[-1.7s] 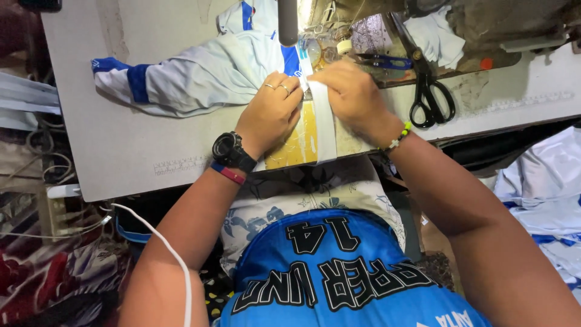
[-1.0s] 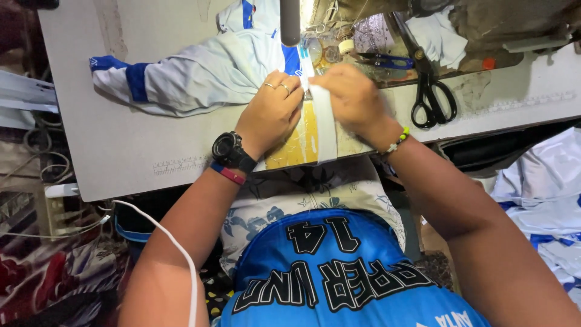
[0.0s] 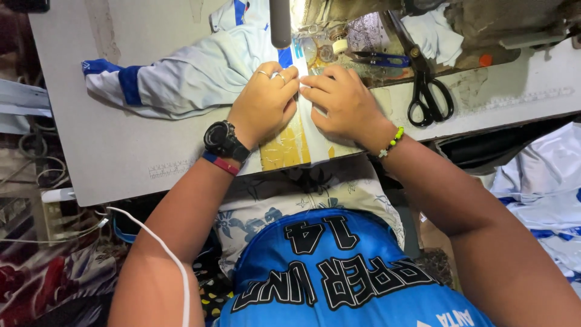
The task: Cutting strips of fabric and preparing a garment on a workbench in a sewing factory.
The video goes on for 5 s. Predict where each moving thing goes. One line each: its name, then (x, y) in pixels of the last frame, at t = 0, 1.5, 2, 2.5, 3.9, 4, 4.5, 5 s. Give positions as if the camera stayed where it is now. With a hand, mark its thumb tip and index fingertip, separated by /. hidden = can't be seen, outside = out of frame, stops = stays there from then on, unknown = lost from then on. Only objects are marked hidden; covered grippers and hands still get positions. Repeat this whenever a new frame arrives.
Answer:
white and blue jersey garment: (200, 76) (195, 73) (195, 74) (186, 73) (199, 85) stops
white fabric strip: (312, 130) (310, 118) (310, 118) (310, 118) (343, 129) (344, 128) (348, 138) (348, 139)
left hand: (294, 94)/(298, 86) (284, 72)/(284, 65) (283, 75)/(282, 68) (279, 55)/(260, 57) (309, 85)/(295, 57) (307, 87)/(297, 61) (310, 89)/(294, 63) (295, 98)/(300, 105)

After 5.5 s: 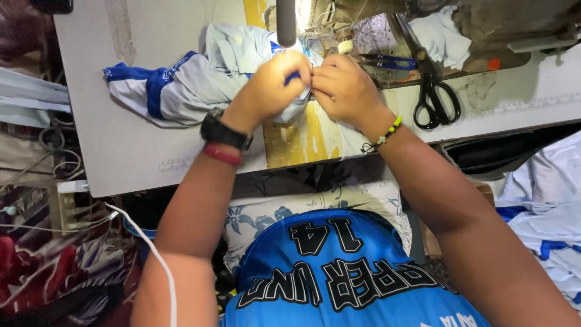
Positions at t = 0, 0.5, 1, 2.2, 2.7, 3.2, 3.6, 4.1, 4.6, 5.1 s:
white and blue jersey garment: (207, 82) (207, 81) (205, 80) (203, 76) (196, 77) (172, 50) (141, 87) (137, 102) stops
white fabric strip: (348, 138) (347, 134) (345, 135) (322, 114) stops
large black tailor scissors: (427, 75) (427, 75) (427, 75) (427, 75) (427, 75) (427, 75) (425, 92) (357, 169) (267, 102) (266, 99)
left hand: (295, 82)/(296, 85) (312, 83)/(300, 58) (313, 85)/(300, 63) (311, 77)/(300, 58) (310, 78)/(300, 48) (265, 5)/outside (234, 60)/(227, 27) (232, 66)/(220, 33) (235, 68)/(214, 34) (234, 68)/(214, 35)
right hand: (314, 81)/(307, 84) (339, 78)/(319, 60) (329, 75)/(313, 68) unknown

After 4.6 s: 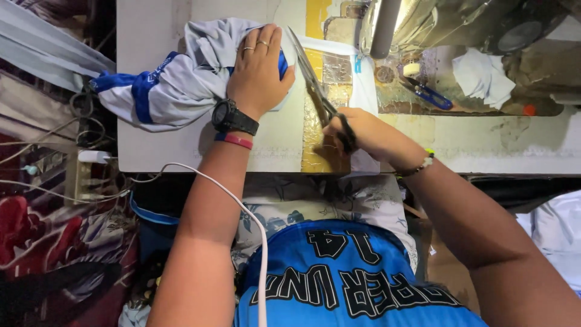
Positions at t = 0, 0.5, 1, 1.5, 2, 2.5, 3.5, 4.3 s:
white and blue jersey garment: (192, 82) (195, 81) (219, 82) (219, 82) (219, 82) (219, 82) (247, 101) (267, 100)
white fabric strip: (363, 93) (363, 93) (363, 93) (363, 93) (363, 93) (363, 93) (430, 246) (399, 229)
large black tailor scissors: (327, 104) (325, 101) (417, 161) (488, 163) (493, 150) (483, 121) (478, 104) (478, 104)
left hand: (291, 66)/(280, 30) (292, 66)/(281, 31) (312, 295)/(315, 289) (320, 287)/(318, 289) (345, 304)/(335, 321) (329, 140)/(321, 113) (229, 27)/(218, 53) (263, 67)/(277, 50)
right hand: (332, 131)/(332, 137) (330, 122)/(331, 128) (430, 196)/(445, 203) (477, 196)/(488, 206) (481, 176)/(493, 184) (467, 143)/(487, 140) (477, 258)/(462, 259) (360, 141)/(356, 134)

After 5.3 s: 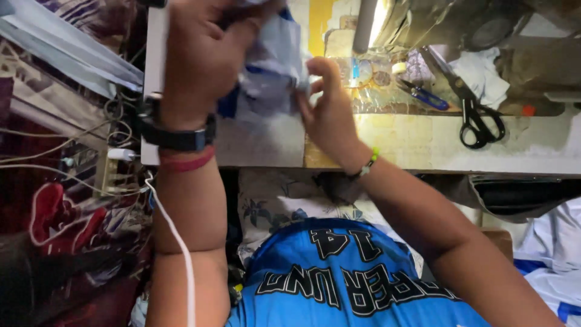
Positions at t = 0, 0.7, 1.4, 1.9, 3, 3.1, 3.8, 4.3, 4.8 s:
white and blue jersey garment: (263, 68) (272, 114) (300, 111) (296, 120) (303, 125) (304, 124) (314, 126) (319, 126) (328, 128)
left hand: (274, 14)/(275, 0) (290, 158)/(268, 158) (291, 66)/(291, 57) (282, 121)/(270, 94) (288, 106)/(288, 104) (289, 102)/(290, 102) (300, 101)/(298, 100) (304, 96)/(302, 95) (314, 104)/(313, 94)
right hand: (297, 99)/(312, 75) (338, 141)/(323, 149) (327, 141)/(326, 141) (338, 132)/(335, 128) (345, 126)/(353, 123) (346, 126)/(354, 123) (352, 123)/(359, 109) (350, 124)/(353, 120) (428, 110)/(431, 100)

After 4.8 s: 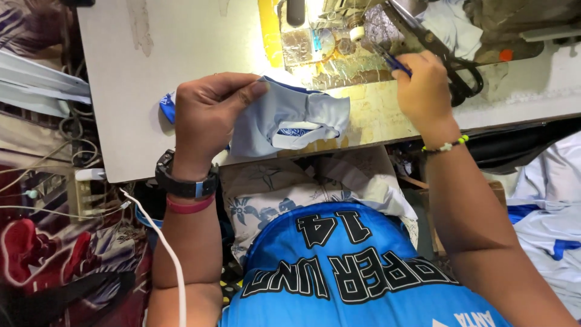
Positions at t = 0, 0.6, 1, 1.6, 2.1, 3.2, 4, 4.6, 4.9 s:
white and blue jersey garment: (272, 118) (265, 113) (267, 113) (265, 109) (263, 110) (239, 108) (253, 120) (265, 205) (257, 165)
small blue thread snips: (392, 60) (325, 128) (325, 121) (323, 119) (357, 109) (326, 133) (393, 81) (385, 88) (385, 88)
left hand: (263, 90)/(260, 79) (274, 104)/(271, 98) (272, 109)/(270, 102) (274, 116)/(272, 109) (268, 112)/(269, 107) (289, 133)/(291, 129) (253, 111)/(257, 103) (181, 137)/(182, 132) (171, 131)/(166, 126)
right hand: (398, 71)/(399, 59) (335, 139)/(334, 157) (335, 130)/(333, 153) (328, 127)/(329, 148) (361, 120)/(356, 138) (322, 137)/(337, 148) (385, 81)/(398, 83) (356, 182)/(343, 193) (350, 155)/(334, 157)

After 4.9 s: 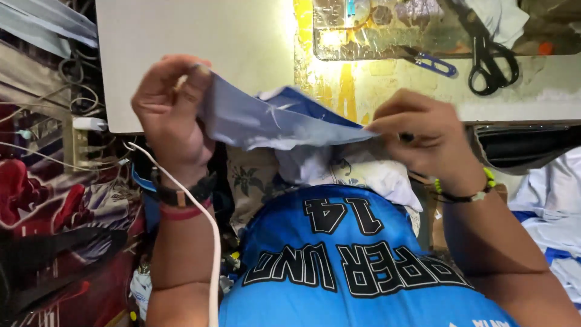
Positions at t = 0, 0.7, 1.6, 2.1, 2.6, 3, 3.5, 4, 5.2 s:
white and blue jersey garment: (286, 127) (273, 117) (241, 147) (298, 128) (303, 139) (287, 111) (264, 114) (257, 129) (261, 148)
left hand: (201, 73)/(196, 67) (167, 74)/(172, 75) (108, 16)/(117, 46) (295, 71)/(293, 69) (320, 99)/(315, 101) (215, 30)/(207, 22) (161, 50)/(157, 49) (159, 81)/(151, 80) (187, 122)/(175, 125)
right hand: (382, 131)/(366, 130) (365, 113)/(383, 104) (345, 148)/(339, 138) (343, 125)/(351, 126) (348, 128)/(356, 124) (366, 129)/(375, 127) (355, 117)/(360, 110) (354, 131)/(355, 126) (323, 126)/(326, 122)

